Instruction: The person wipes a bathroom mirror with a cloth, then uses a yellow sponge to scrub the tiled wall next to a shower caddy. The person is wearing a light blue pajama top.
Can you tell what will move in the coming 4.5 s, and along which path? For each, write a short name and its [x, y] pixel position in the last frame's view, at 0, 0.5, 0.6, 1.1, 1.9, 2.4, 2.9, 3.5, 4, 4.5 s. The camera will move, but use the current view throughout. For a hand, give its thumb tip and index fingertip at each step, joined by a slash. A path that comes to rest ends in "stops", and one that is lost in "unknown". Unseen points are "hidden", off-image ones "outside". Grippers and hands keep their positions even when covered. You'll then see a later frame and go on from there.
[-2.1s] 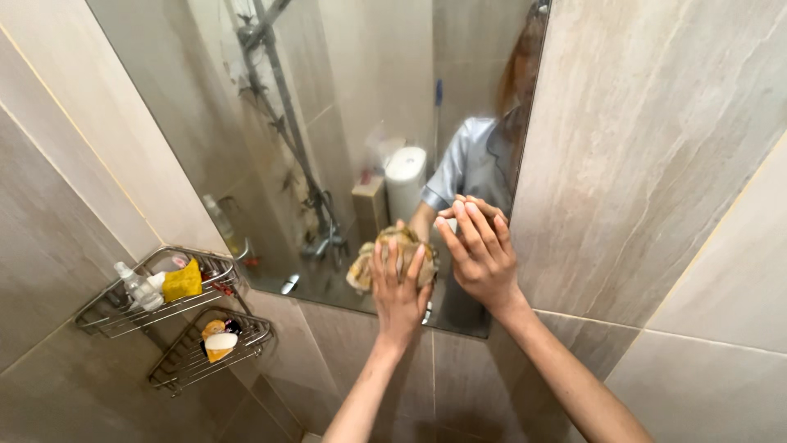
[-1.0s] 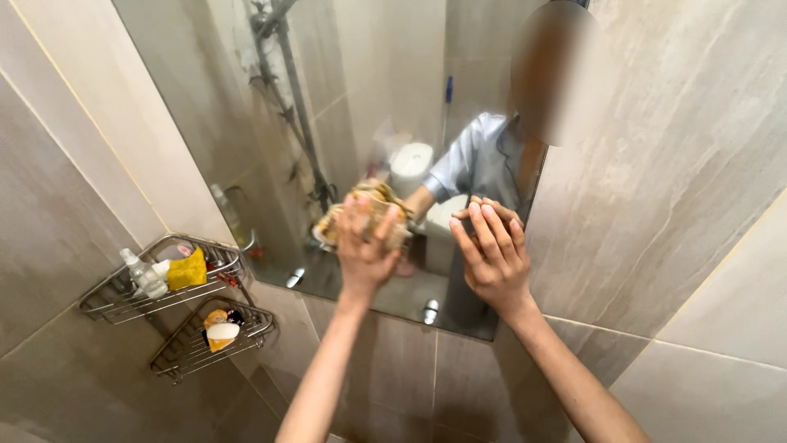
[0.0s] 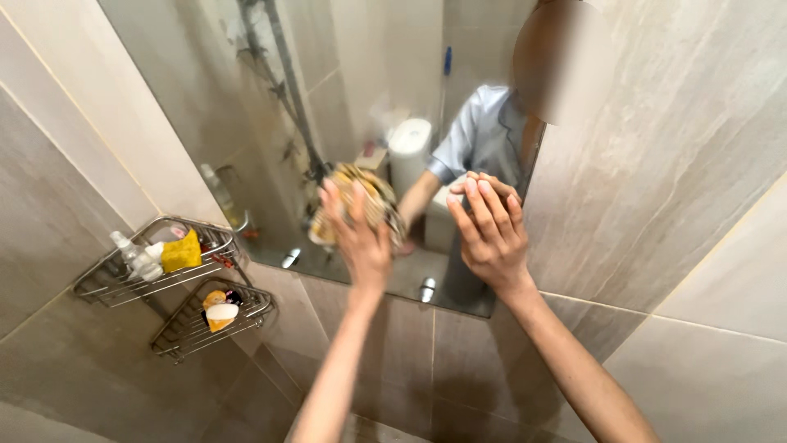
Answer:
yellow and beige patterned cloth: [357, 207] [369, 236] [337, 218] [406, 234] [241, 152] [251, 190] [258, 154] [204, 133] [238, 182] [306, 140]
left hand: [384, 218]/[356, 186] [402, 258]/[409, 238] [370, 231]/[357, 203] [435, 262]/[447, 241] [266, 157]/[233, 124] [291, 216]/[274, 185] [295, 175]/[266, 139] [245, 145]/[209, 107] [271, 194]/[236, 163] [351, 157]/[325, 115]
right hand: [472, 218]/[453, 197] [494, 245]/[482, 226] [491, 250]/[478, 230] [490, 255]/[478, 232] [382, 259]/[372, 227] [337, 215]/[336, 184] [342, 214]/[337, 190] [364, 219]/[365, 191] [396, 215]/[399, 184] [435, 220]/[435, 188]

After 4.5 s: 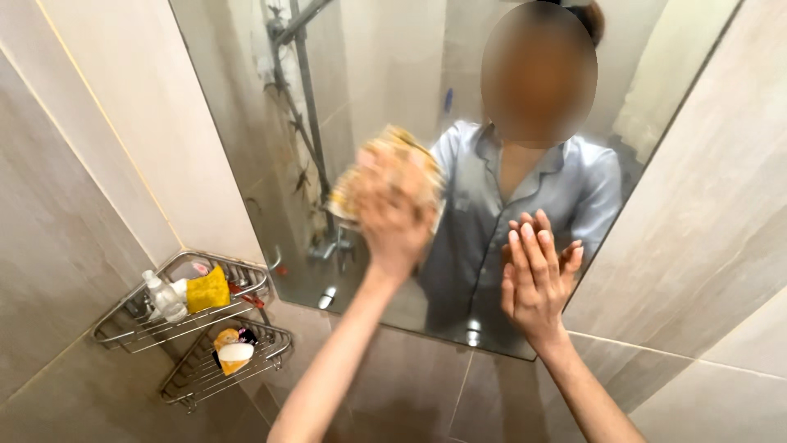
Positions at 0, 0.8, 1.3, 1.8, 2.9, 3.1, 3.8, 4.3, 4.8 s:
yellow and beige patterned cloth: [387, 182] [484, 165] [496, 187] [526, 219] [586, 144] [613, 183] [642, 159] [570, 201] [616, 208]
left hand: [429, 200]/[415, 159] [526, 190]/[515, 138] [534, 202]/[524, 156] [553, 242]/[581, 203] [610, 168]/[641, 101] [638, 222]/[689, 171] [675, 197]/[724, 139] [603, 232]/[625, 182] [640, 252]/[695, 209]
right hand: [510, 266]/[515, 235] [605, 258]/[607, 227] [629, 248]/[634, 213] [652, 250]/[657, 215] [690, 241]/[703, 200] [701, 234]/[721, 192] [696, 235]/[716, 194] [697, 239]/[712, 198] [702, 242]/[719, 199]

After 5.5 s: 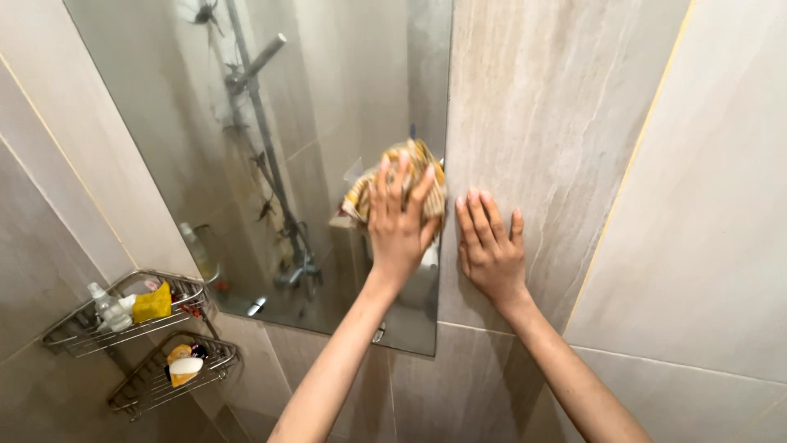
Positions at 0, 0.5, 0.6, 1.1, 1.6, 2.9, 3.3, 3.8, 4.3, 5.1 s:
yellow and beige patterned cloth: [395, 187] [393, 184] [393, 161] [372, 194] [374, 200] [429, 222] [393, 281] [391, 249] [418, 292] [406, 293]
left hand: [438, 212]/[430, 169] [437, 205]/[430, 164] [438, 186]/[427, 141] [415, 211]/[398, 173] [408, 233]/[416, 194] [348, 245]/[332, 214] [343, 251]/[331, 219] [343, 253]/[331, 222] [340, 251]/[330, 219] [338, 332]/[329, 298]
right hand: [468, 232]/[462, 199] [469, 232]/[461, 199] [468, 233]/[461, 199] [467, 234]/[461, 200] [468, 233]/[462, 199] [412, 239]/[414, 212] [379, 295]/[369, 275] [375, 265]/[376, 243] [413, 304]/[410, 282] [402, 307]/[395, 286]

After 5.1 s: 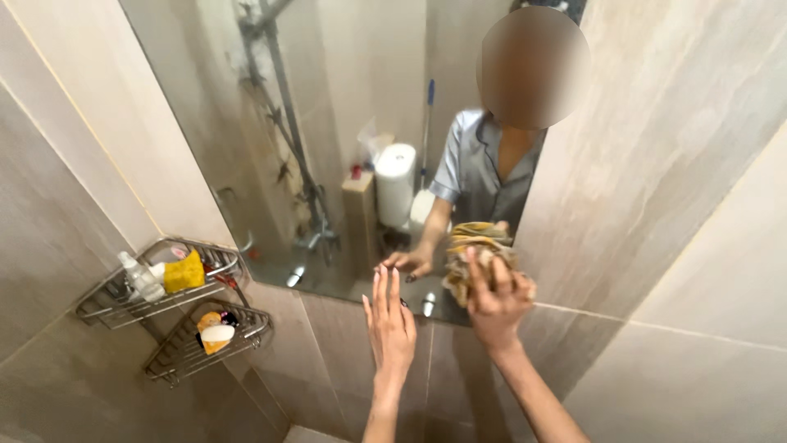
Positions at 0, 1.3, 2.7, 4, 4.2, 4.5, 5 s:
yellow and beige patterned cloth: [481, 265] [410, 285] [197, 336] [214, 319] [213, 317] [208, 321] [183, 323]
left hand: [401, 305]/[393, 268] [355, 327]/[333, 295] [160, 376]/[148, 350] [199, 344]/[187, 320] [202, 342]/[194, 322] [204, 346]/[197, 327] [178, 341]/[164, 318]
right hand: [473, 278]/[470, 256] [409, 302]/[400, 277] [214, 352]/[204, 323] [219, 333]/[218, 310] [221, 336]/[215, 312] [222, 341]/[214, 316] [203, 335]/[197, 311]

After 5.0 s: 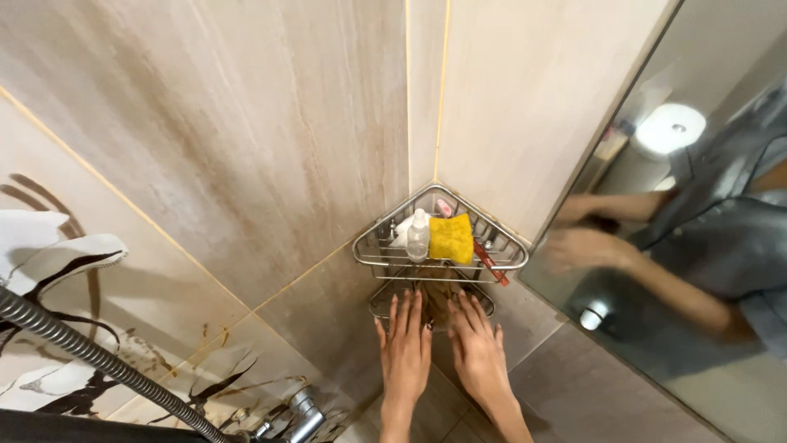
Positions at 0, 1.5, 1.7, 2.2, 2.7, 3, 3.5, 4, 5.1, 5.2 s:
yellow sponge: [451, 239] [448, 241] [448, 241] [446, 238] [451, 236] [457, 231] [457, 234] [465, 246] [432, 116] [423, 135]
small clear spray bottle: [418, 235] [419, 239] [420, 240] [413, 237] [403, 231] [394, 212] [386, 207] [399, 208] [389, 213] [385, 206]
left hand: [426, 328]/[416, 294] [427, 248]/[409, 223] [425, 248]/[408, 224] [419, 249]/[404, 224] [411, 249]/[393, 212] [392, 228]/[380, 187] [399, 220]/[371, 179] [409, 218]/[392, 177] [400, 216]/[380, 179] [397, 211]/[377, 172]
right hand: [454, 335]/[453, 302] [449, 257]/[450, 243] [452, 255]/[452, 248] [457, 241]/[458, 234] [463, 240]/[466, 232] [469, 234]/[472, 229] [468, 234]/[471, 229] [478, 245]/[479, 239] [448, 144]/[447, 129] [425, 157]/[421, 141]

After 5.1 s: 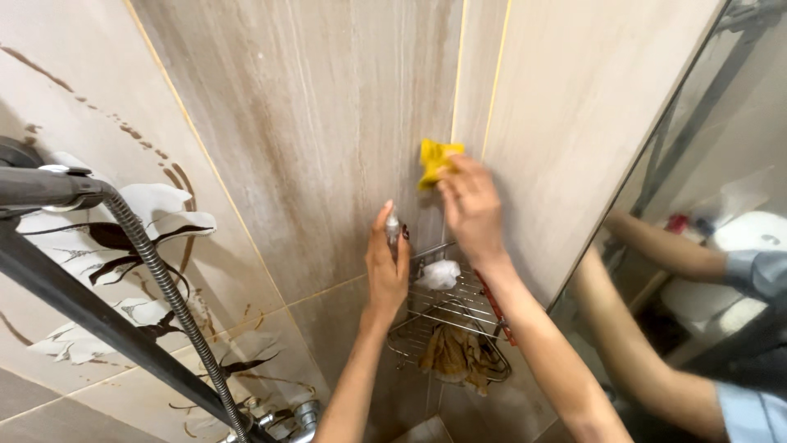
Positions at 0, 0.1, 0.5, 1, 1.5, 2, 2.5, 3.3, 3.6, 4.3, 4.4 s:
yellow sponge: [439, 164] [432, 177] [443, 145] [436, 171] [433, 168] [441, 172] [441, 171] [441, 171] [439, 173] [423, 184] [391, 205]
small clear spray bottle: [393, 233] [390, 226] [378, 222] [372, 214] [381, 214] [374, 210] [363, 196] [370, 210] [385, 243] [384, 256] [380, 256]
left hand: [401, 236]/[389, 204] [397, 230]/[384, 197] [383, 226]/[373, 191] [380, 214]/[368, 183] [387, 216]/[376, 185] [384, 211]/[371, 181] [374, 192]/[354, 162] [379, 209]/[365, 182] [395, 236]/[381, 211] [395, 254]/[374, 235] [390, 257]/[371, 238]
right hand: [443, 185]/[443, 174] [427, 194]/[425, 181] [435, 163]/[440, 139] [433, 189]/[426, 173] [428, 187]/[424, 163] [434, 191]/[431, 168] [437, 190]/[434, 166] [437, 190]/[433, 167] [436, 190]/[433, 167] [429, 206]/[413, 179] [410, 216]/[384, 202]

